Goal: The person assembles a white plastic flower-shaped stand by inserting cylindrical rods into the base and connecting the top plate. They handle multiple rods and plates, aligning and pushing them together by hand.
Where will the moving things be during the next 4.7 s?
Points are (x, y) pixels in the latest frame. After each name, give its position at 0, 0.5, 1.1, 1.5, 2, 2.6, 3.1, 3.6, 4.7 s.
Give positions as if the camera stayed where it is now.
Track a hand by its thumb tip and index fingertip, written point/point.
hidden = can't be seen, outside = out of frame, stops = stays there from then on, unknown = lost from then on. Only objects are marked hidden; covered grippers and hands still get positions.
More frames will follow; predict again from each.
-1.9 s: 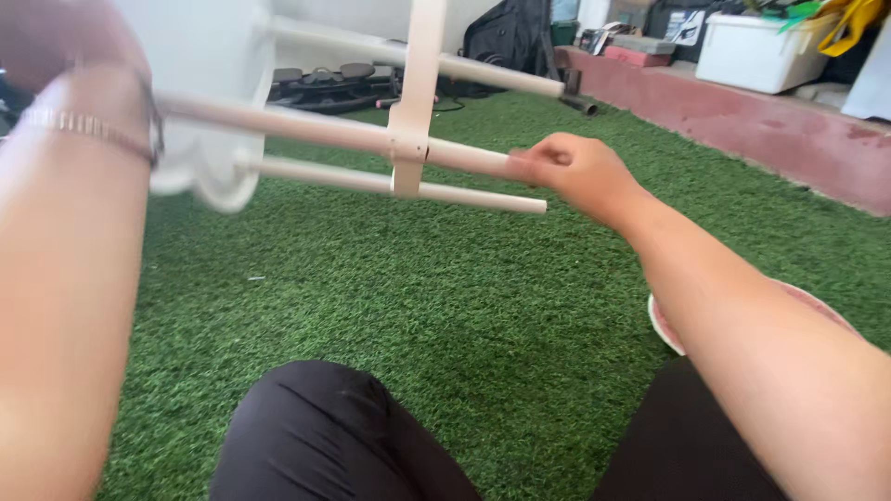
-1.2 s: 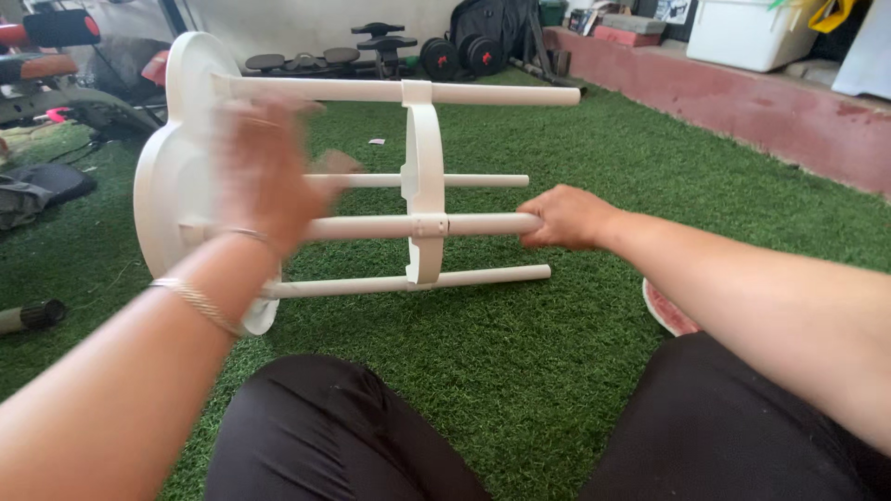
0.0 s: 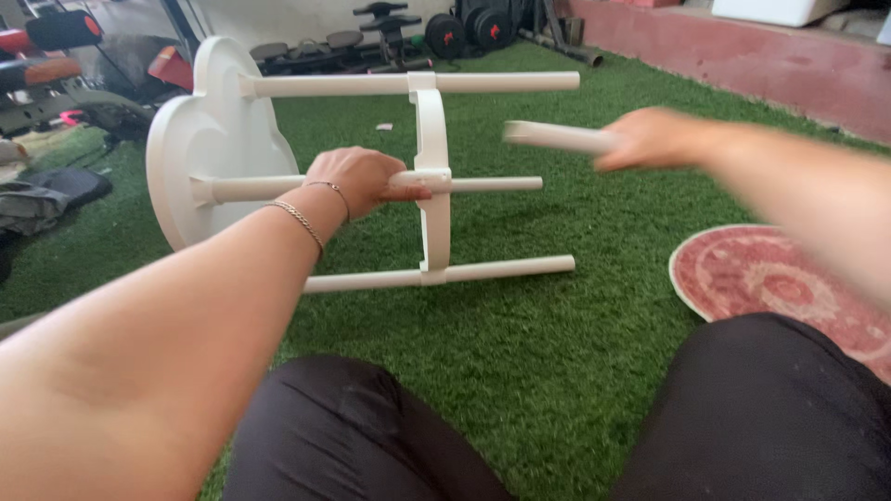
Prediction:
white flower-shaped plastic stand: (317, 174) (308, 176) (304, 173) (312, 225) (305, 182) (315, 193) (316, 186) (310, 188) (319, 185)
white plastic rod: (592, 141) (779, 268) (701, 273) stops
white plastic rod: (510, 269) (516, 270) (521, 266) (562, 277) (560, 225) (546, 189) (548, 188) (548, 194) (553, 194)
white plastic rod: (494, 184) (494, 192) (494, 189) (510, 230) (521, 294) (520, 300) stops
white plastic rod: (508, 82) (507, 91) (507, 86) (510, 107) (506, 183) (507, 215) (506, 215) (483, 215) (506, 216)
white plastic rod: (331, 85) (338, 91) (339, 87) (356, 130) (378, 184) (398, 215) (399, 213) (401, 214) hidden
left hand: (436, 197)/(394, 201) (432, 186)/(388, 194) (437, 178)/(393, 181) (441, 124)/(393, 146) (452, 237)/(407, 188) (452, 201)/(461, 150) (454, 204)/(464, 152) (458, 208)/(467, 153) (461, 210)/(467, 154)
right hand: (597, 169)/(601, 159) (747, 270)/(747, 265) (632, 259)/(643, 240) (537, 310)/(534, 275) (517, 247)/(520, 231) (517, 211)/(525, 204) (521, 211)/(532, 206) (495, 207)/(498, 198) (538, 206)/(526, 188)

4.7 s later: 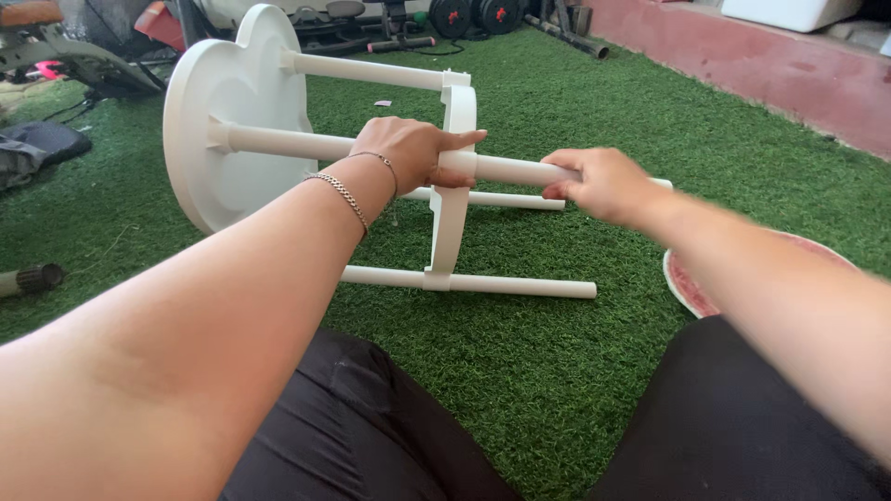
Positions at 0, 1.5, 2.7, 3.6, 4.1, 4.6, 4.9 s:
white flower-shaped plastic stand: (327, 156) (323, 164) (328, 167) (300, 175) (330, 145) stops
white plastic rod: (574, 177) (567, 177) (745, 261) (761, 255) stops
white plastic rod: (522, 287) (524, 286) (542, 291) (540, 293) (571, 222) (588, 193) (585, 176)
white plastic rod: (515, 200) (512, 199) (520, 205) (516, 220) (534, 270) (527, 258) (525, 263)
white plastic rod: hidden hidden (419, 198) (370, 216) (414, 261) (371, 259) (364, 260)
left hand: (471, 191)/(480, 135) (468, 190)/(476, 136) (465, 194)/(478, 141) (459, 146)/(463, 101) (455, 239)/(423, 193) (464, 200)/(420, 194) (464, 175)/(412, 184)
right hand: (547, 192)/(537, 173) (589, 195)/(595, 176) (758, 289)/(757, 264) (515, 308)/(521, 294) (543, 245)/(551, 229) (541, 211)/(548, 201) (542, 191)/(549, 183)

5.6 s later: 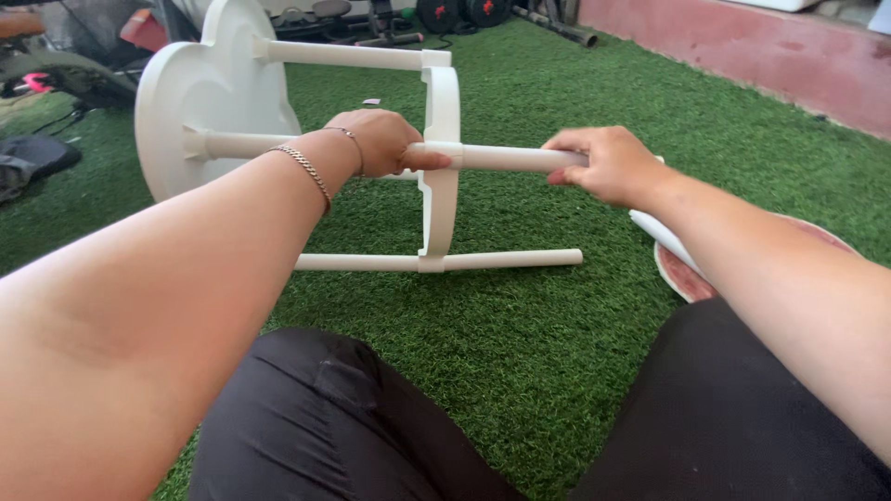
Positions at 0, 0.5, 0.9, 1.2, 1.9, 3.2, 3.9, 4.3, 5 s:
white flower-shaped plastic stand: (313, 139) (316, 143) (321, 147) (323, 138) (302, 173) (330, 145) stops
white plastic rod: (560, 160) (799, 222) (784, 236) (740, 245) (748, 251) stops
white plastic rod: (512, 259) (520, 261) (537, 261) (540, 261) (545, 293) (570, 183) (841, 268) (758, 250) (765, 246)
white plastic rod: (355, 262) (359, 262) (364, 261) (364, 258) (343, 292) (326, 142) (321, 151) stops
left hand: (453, 163)/(411, 173) (453, 162)/(406, 174) (457, 162)/(403, 172) (459, 159)/(417, 162) (452, 102)/(401, 128) (451, 172)/(420, 163) (453, 185)/(419, 176) (452, 187)/(416, 179) (409, 160)/(405, 119)
right hand: (565, 176)/(552, 153) (770, 229)/(795, 224) (784, 256)/(788, 230) (697, 238)/(716, 228) (518, 311)/(520, 291) (529, 193)/(539, 189) (809, 269)/(812, 237) (756, 240)/(740, 229) (433, 178)/(448, 181)

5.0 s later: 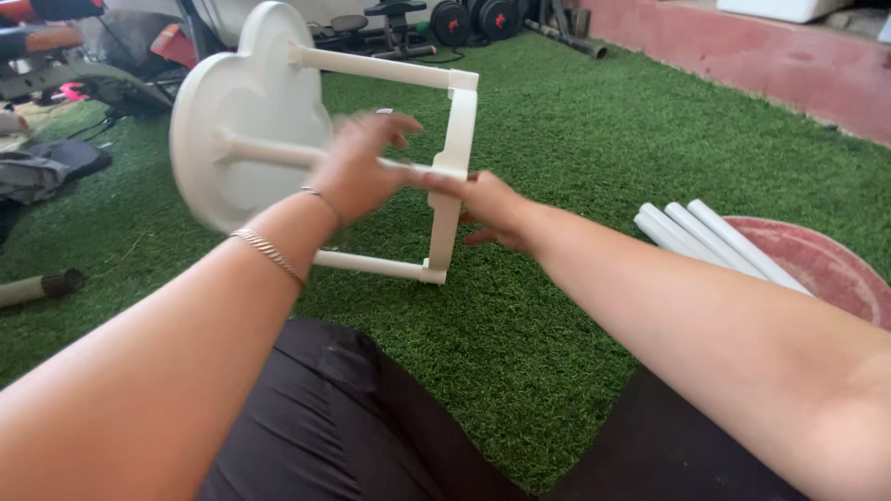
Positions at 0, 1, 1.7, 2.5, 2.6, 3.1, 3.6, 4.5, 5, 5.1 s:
white flower-shaped plastic stand: (327, 153) (439, 164) (477, 176) (478, 171) (480, 172) stops
white plastic rod: (323, 160) (446, 112) (488, 149) (493, 151) (493, 150) (486, 152) (495, 153) stops
left hand: (407, 166)/(404, 127) (320, 112)/(320, 119) (399, 91)/(391, 104) (397, 101)/(387, 98) (396, 102)/(387, 98) (396, 102)/(387, 102) (395, 105)/(386, 104) stops
right hand: (429, 183)/(445, 186) (573, 106)/(563, 98) (471, 184)/(502, 186) (453, 161)/(466, 156) (453, 165)/(466, 157) (423, 169)/(444, 170) (421, 161)/(434, 156) (408, 148)/(427, 168) stops

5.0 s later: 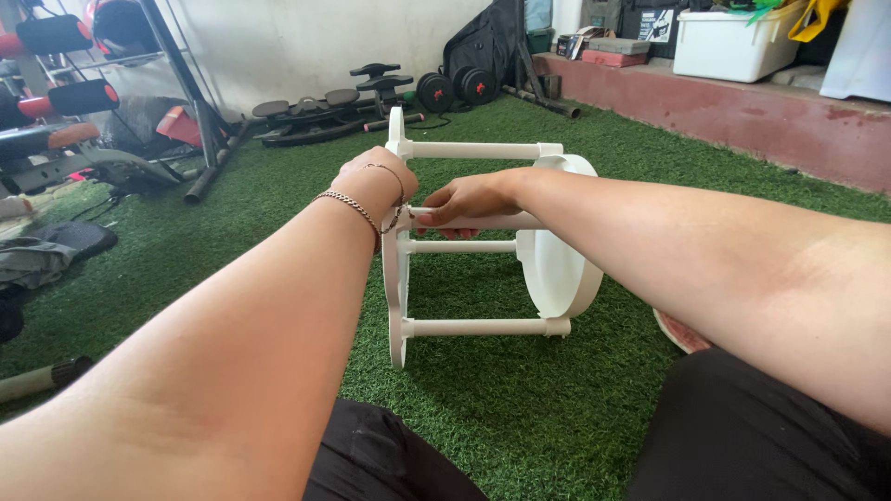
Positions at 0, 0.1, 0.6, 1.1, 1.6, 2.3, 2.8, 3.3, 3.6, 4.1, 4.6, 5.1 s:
white flower-shaped plastic stand: (484, 239) (484, 241) (484, 239) (486, 239) (497, 237) (497, 235) (499, 235) (490, 226) (484, 228) (444, 242) (449, 234) (458, 242)
white plastic rod: (494, 218) (495, 219) (495, 220) (494, 218) (499, 217) (503, 218) (507, 221) (494, 222) (500, 228) (461, 236) (458, 246) (473, 237)
left hand: (402, 183)/(391, 179) (401, 185)/(392, 177) (404, 184)/(393, 180) (404, 184)/(392, 179) (412, 181)/(396, 175) (414, 186)/(401, 183) (413, 185)/(395, 174) (395, 201)/(371, 182) (380, 189)/(362, 183) (347, 175)/(330, 170) (565, 279)/(542, 242) (578, 252)/(536, 264)
right hand: (416, 221)/(431, 233) (417, 221)/(428, 233) (419, 223)/(433, 234) (421, 225)/(436, 235) (425, 222)/(436, 231) (428, 221)/(438, 233) (428, 234)/(439, 214) (407, 241)/(437, 244) (411, 242)/(432, 230) (520, 217)/(518, 186) (569, 270)/(565, 224) (585, 254)/(589, 223)

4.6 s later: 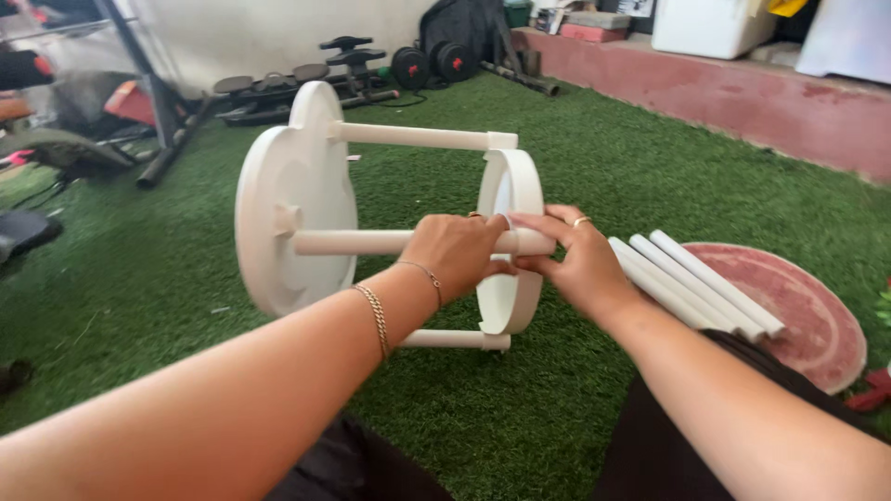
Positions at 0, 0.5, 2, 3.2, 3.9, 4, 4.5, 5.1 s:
white flower-shaped plastic stand: (397, 230) (408, 238) (402, 247) (402, 247) (410, 253) stops
white plastic rod: (404, 242) (421, 232) (416, 250) (433, 247) (533, 108) (698, 119) (758, 272) hidden
left hand: (514, 276)/(492, 237) (528, 248)/(489, 259) (532, 249)/(511, 226) (517, 219)/(507, 247) (399, 66)/(386, 74) (367, 64)/(353, 71) (240, 211)/(190, 194) (308, 274)/(308, 256)
right hand: (518, 267)/(515, 219) (533, 250)/(538, 217) (544, 244)/(549, 215) (543, 251)/(550, 220) (603, 167)/(594, 161) (718, 148)/(717, 141) (791, 300)/(792, 280) (553, 293)/(553, 262)

